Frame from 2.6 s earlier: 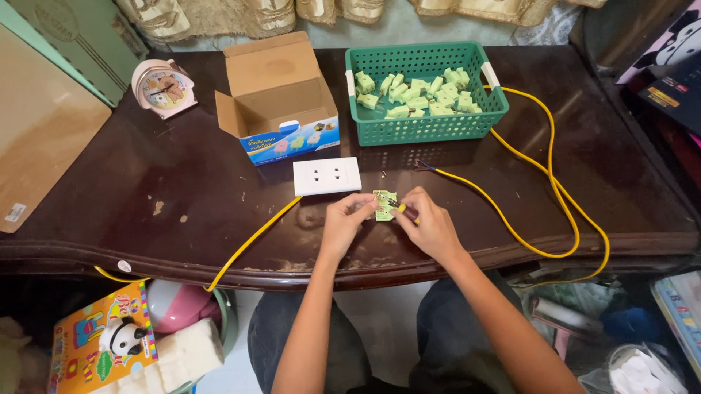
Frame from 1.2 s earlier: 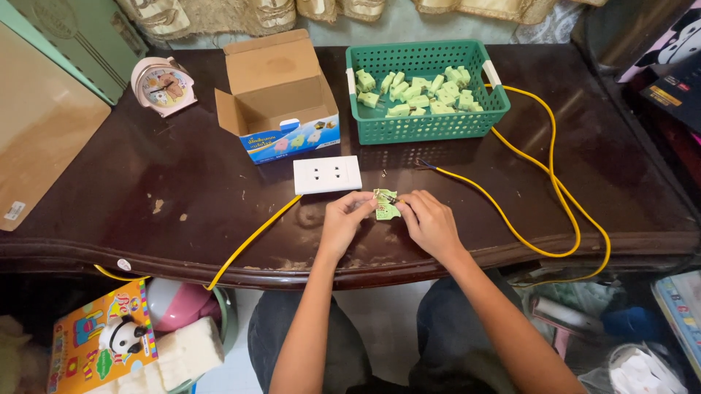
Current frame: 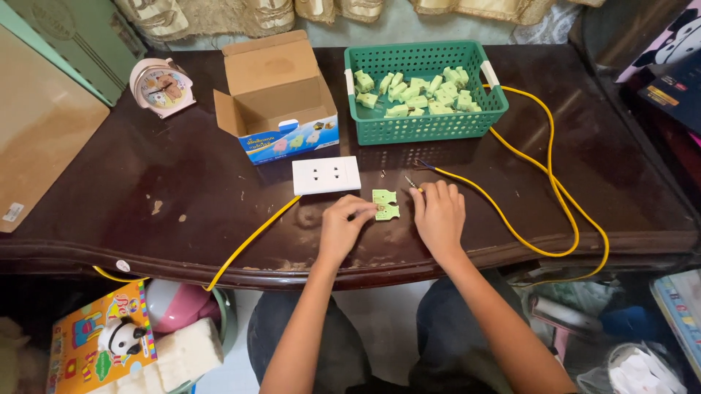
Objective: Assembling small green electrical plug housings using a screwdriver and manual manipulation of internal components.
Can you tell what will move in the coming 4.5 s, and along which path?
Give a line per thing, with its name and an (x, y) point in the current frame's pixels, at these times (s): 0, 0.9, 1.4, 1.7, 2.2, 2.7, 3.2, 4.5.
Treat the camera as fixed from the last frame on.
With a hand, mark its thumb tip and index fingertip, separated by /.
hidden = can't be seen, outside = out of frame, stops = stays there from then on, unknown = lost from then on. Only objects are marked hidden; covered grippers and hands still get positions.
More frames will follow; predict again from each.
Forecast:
red and yellow screwdriver: (418, 189) (418, 196) (430, 209) stops
green plug housing base: (387, 213) (387, 213) (387, 213) (379, 212) (378, 213) (377, 214) (394, 214) (403, 218)
green plug housing cover: (383, 196) (383, 196) (382, 193) (389, 205) (380, 208) (379, 210) (394, 211) (402, 215)
left hand: (377, 211)/(377, 204) (381, 221)/(380, 217) (379, 223)/(375, 219) (378, 221)/(373, 205) (347, 195)/(351, 187) (355, 197)/(358, 191) (382, 190)/(381, 180) (386, 192)/(388, 182)
right hand: (411, 191)/(423, 190) (406, 196)/(422, 188) (378, 200)/(380, 190) (387, 212)/(388, 206) (380, 217)/(378, 212) (377, 222)/(378, 217) (394, 217)/(399, 205) (400, 222)/(407, 211)

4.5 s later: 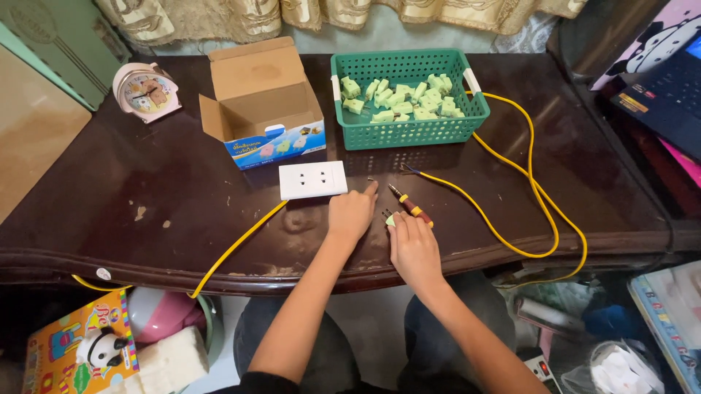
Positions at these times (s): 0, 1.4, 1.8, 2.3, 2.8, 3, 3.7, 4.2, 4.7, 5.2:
green plug housing base: (390, 222) (366, 213) (368, 213) (374, 206) (373, 205) (375, 202) (354, 188) (354, 187) (349, 187) (357, 193)
green plug housing cover: (390, 220) (367, 212) (368, 211) (374, 205) (373, 204) (375, 200) (355, 187) (356, 186) (350, 186) (357, 191)
left hand: (374, 198)/(375, 187) (363, 211)/(358, 206) (363, 206)/(357, 206) (380, 222)/(373, 210) (379, 220)/(364, 195) (379, 220)/(375, 203) (357, 195)/(353, 188) (357, 194)/(352, 187) (349, 192)/(350, 185) (352, 194)/(359, 191)
right hand: (388, 227)/(394, 216) (373, 206)/(364, 201) (376, 206)/(367, 201) (383, 202)/(377, 199) (381, 201)/(375, 197) (383, 201)/(376, 198) (383, 189)/(389, 182) (384, 184)/(389, 183) (355, 190)/(356, 186) (357, 187)/(365, 175)

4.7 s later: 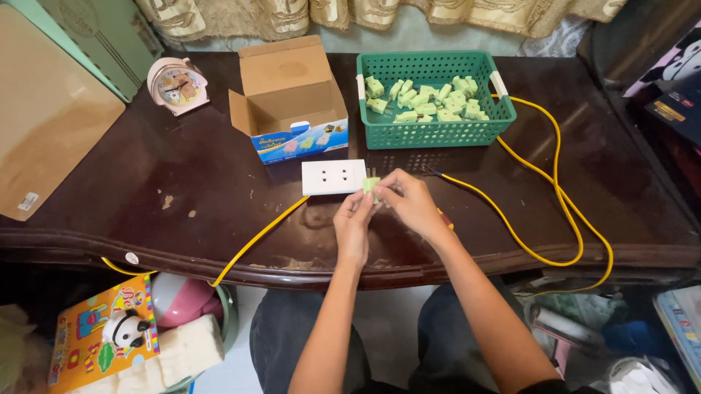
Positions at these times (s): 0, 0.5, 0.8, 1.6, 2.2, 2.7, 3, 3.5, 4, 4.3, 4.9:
red and yellow screwdriver: (445, 219) (445, 219) (430, 216) (399, 211) (395, 205) (409, 208) (391, 196) (402, 202) (398, 198) (405, 209) (391, 200)
right hand: (376, 191)/(377, 187) (378, 188)/(386, 176) (399, 182)/(414, 173) (396, 215)/(405, 207) (399, 204)/(403, 210) (393, 216)/(402, 206) (386, 201)/(387, 201) (387, 213)/(397, 207) (388, 207)/(392, 198) (385, 217)/(399, 203) (393, 204)/(393, 203)

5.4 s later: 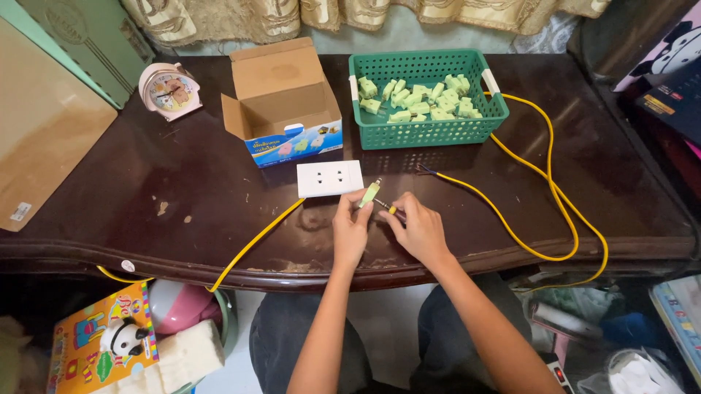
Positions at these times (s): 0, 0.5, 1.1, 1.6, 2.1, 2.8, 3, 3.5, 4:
red and yellow screwdriver: (398, 213) (388, 208) (387, 211) (400, 229) (386, 212) (396, 226) (396, 230) (393, 231) (406, 190)
green plug housing base: (369, 196) (371, 195) (374, 195) (375, 195) (373, 194) (374, 194) (372, 195) (369, 193) (352, 195)
green plug housing cover: (371, 196) (372, 195) (375, 195) (376, 195) (375, 194) (375, 194) (372, 195) (371, 193) (352, 194)
left hand: (369, 203)/(367, 194) (371, 203)/(369, 194) (370, 204)/(371, 192) (370, 204)/(371, 191) (369, 203)/(370, 190) (368, 203)/(369, 190) (366, 202)/(367, 190) (363, 200)/(364, 188) (345, 199)/(345, 185)
right hand: (383, 216)/(397, 207) (390, 207)/(394, 214) (387, 211)/(390, 221) (386, 202)/(379, 222) (383, 213)/(387, 222) (389, 208)/(381, 221) (386, 198)/(383, 222) (383, 202)/(375, 227) (407, 192)/(402, 204)

